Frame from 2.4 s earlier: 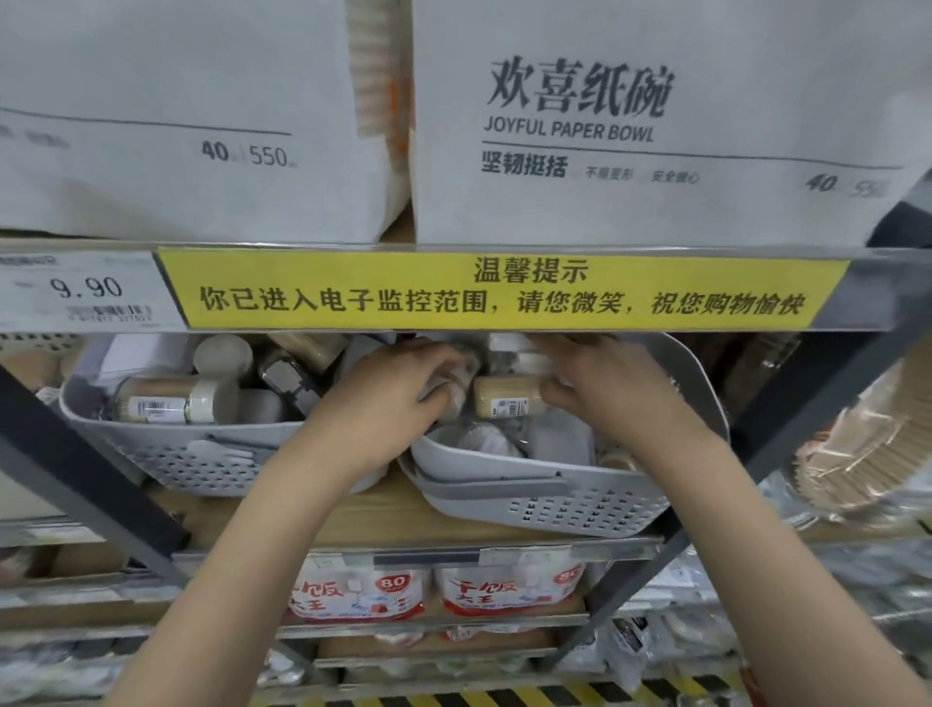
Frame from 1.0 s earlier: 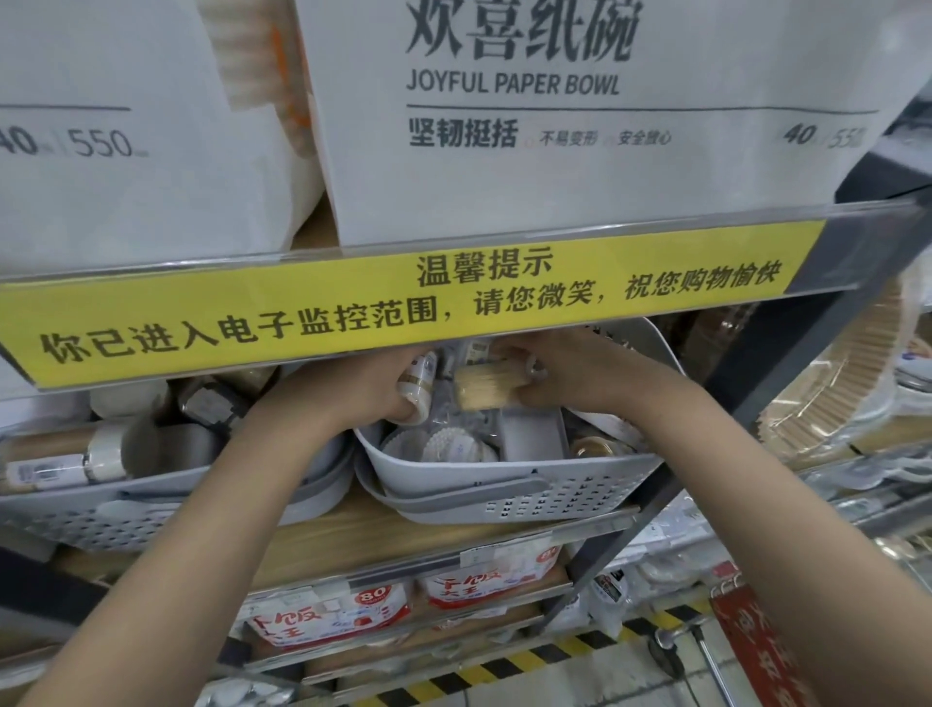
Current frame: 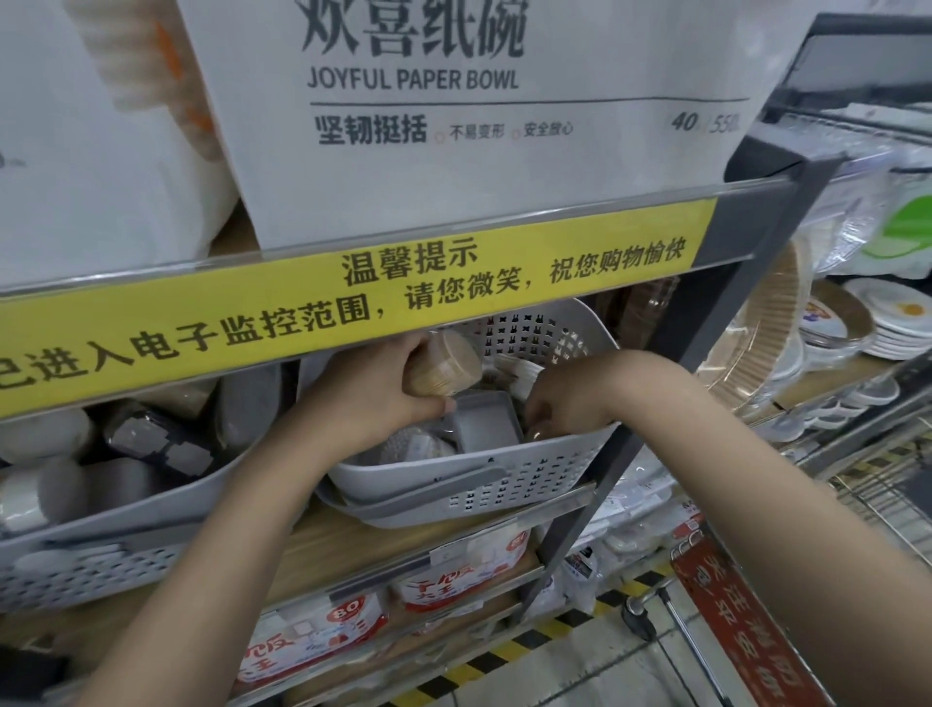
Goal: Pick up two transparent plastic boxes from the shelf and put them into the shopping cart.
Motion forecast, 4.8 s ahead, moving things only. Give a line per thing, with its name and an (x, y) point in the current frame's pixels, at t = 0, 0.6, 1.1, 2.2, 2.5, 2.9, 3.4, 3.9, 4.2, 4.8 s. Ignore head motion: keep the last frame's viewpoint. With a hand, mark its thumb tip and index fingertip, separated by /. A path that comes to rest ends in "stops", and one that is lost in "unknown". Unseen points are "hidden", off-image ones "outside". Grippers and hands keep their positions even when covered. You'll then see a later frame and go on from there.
clear toothpick jar with green label: (441, 364) (426, 358) (447, 377) outside outside (909, 513) (843, 507) (826, 511) (822, 515) (830, 511)
clear toothpick jar with green label: (540, 427) (557, 374) (561, 397) outside outside outside (871, 500) (843, 504) (842, 503) (852, 497)
left hand: (459, 403)/(444, 348) (449, 385)/(432, 336) (485, 415)/(468, 359) outside outside outside/(913, 508) (855, 517)/(847, 502) (838, 512)/(826, 503) (838, 524)/(818, 510) (840, 525)/(822, 509)
right hand: (531, 430)/(529, 425) (559, 335)/(541, 352) (588, 440)/(526, 382) outside outside outside (867, 511)/(868, 505) (843, 515)/(838, 511) (841, 518)/(833, 499) (859, 520)/(847, 506)

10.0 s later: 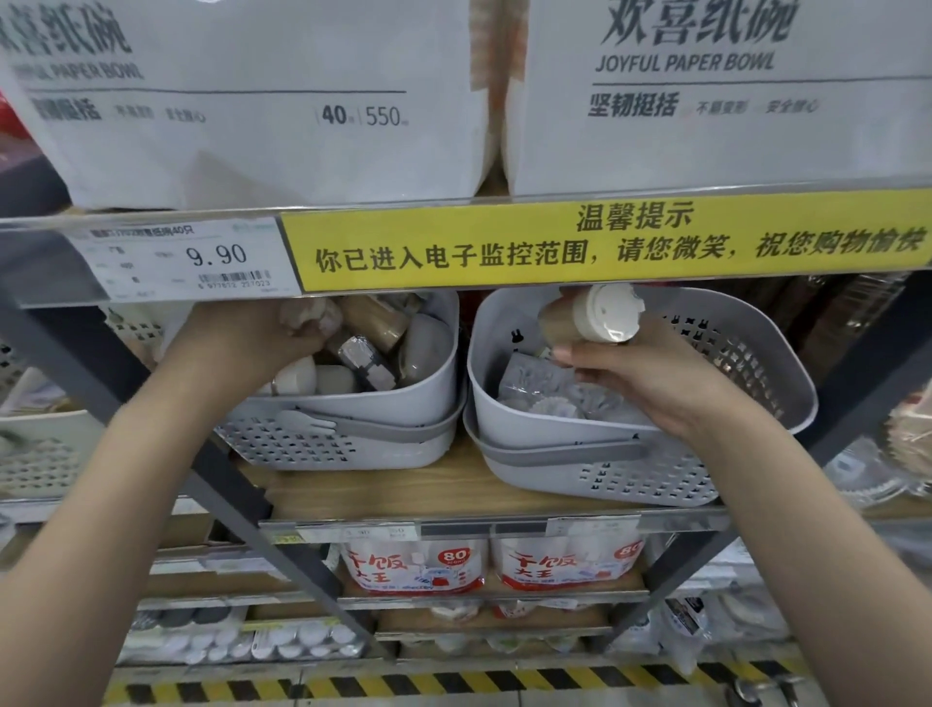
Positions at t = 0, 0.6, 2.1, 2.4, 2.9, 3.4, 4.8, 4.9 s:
toothpick jar with white lid: (593, 318) (730, 464) outside outside outside outside outside outside
toothpick jar with white lid: (309, 315) (584, 419) outside outside outside outside outside outside
left hand: (316, 328)/(301, 307) (619, 462)/(607, 367) outside outside outside outside outside outside
right hand: (550, 356)/(553, 316) (661, 482)/(716, 399) outside outside outside outside outside outside

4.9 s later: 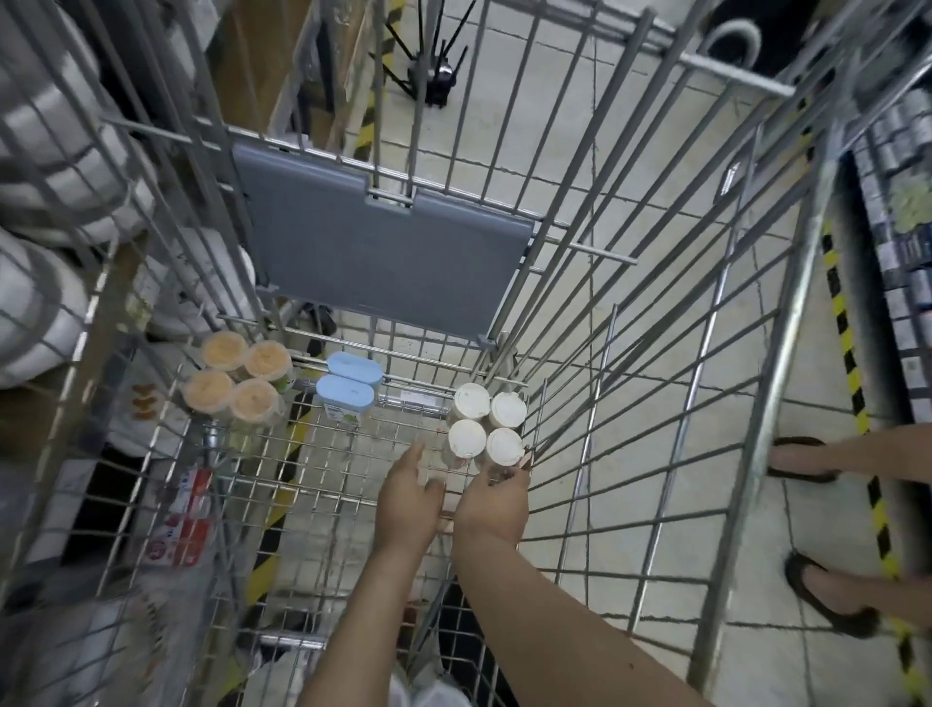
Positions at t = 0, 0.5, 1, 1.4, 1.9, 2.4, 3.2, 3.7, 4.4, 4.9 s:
left hand: (436, 475)/(421, 439) outside unknown
right hand: (488, 471)/(503, 467) outside/(367, 697) unknown

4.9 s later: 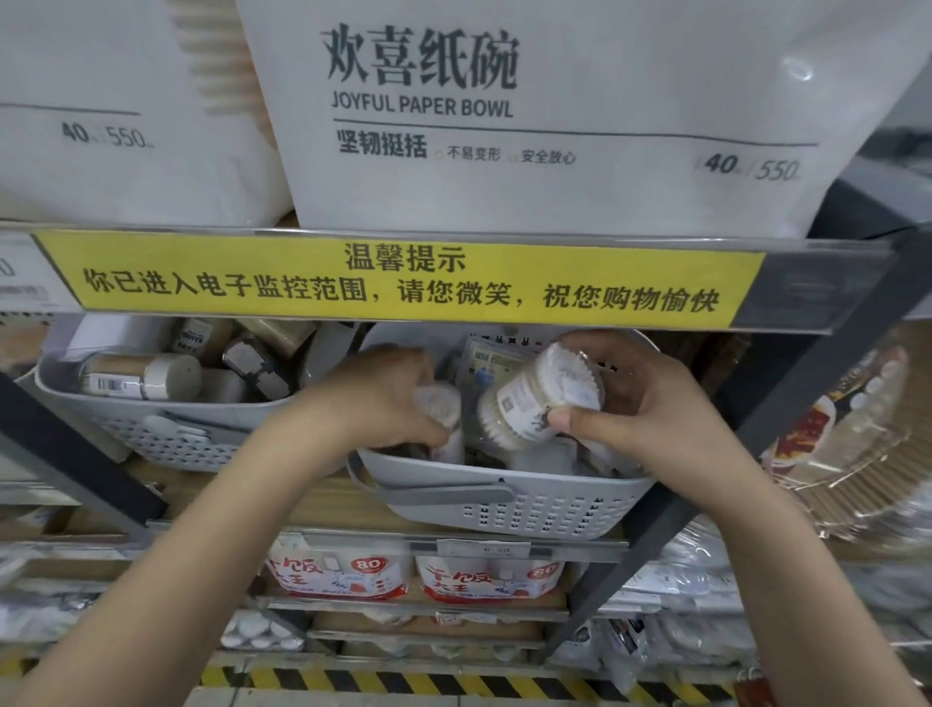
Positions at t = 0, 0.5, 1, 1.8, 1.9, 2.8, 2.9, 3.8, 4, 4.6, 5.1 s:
clear cotton swab jar: (540, 396) (569, 425) outside outside outside outside outside outside stops
clear cotton swab jar: (435, 418) (397, 406) (622, 628) outside outside outside outside hidden hidden hidden outside
left hand: (449, 430)/(435, 383) (415, 397)/(402, 318) (632, 637)/(638, 554) outside outside outside outside (792, 705)/(793, 699) (801, 700)/(798, 695) (828, 702)/outside outside
right hand: (542, 417)/(557, 348) (602, 449)/(593, 386) outside/(795, 683) outside outside outside outside outside outside outside outside

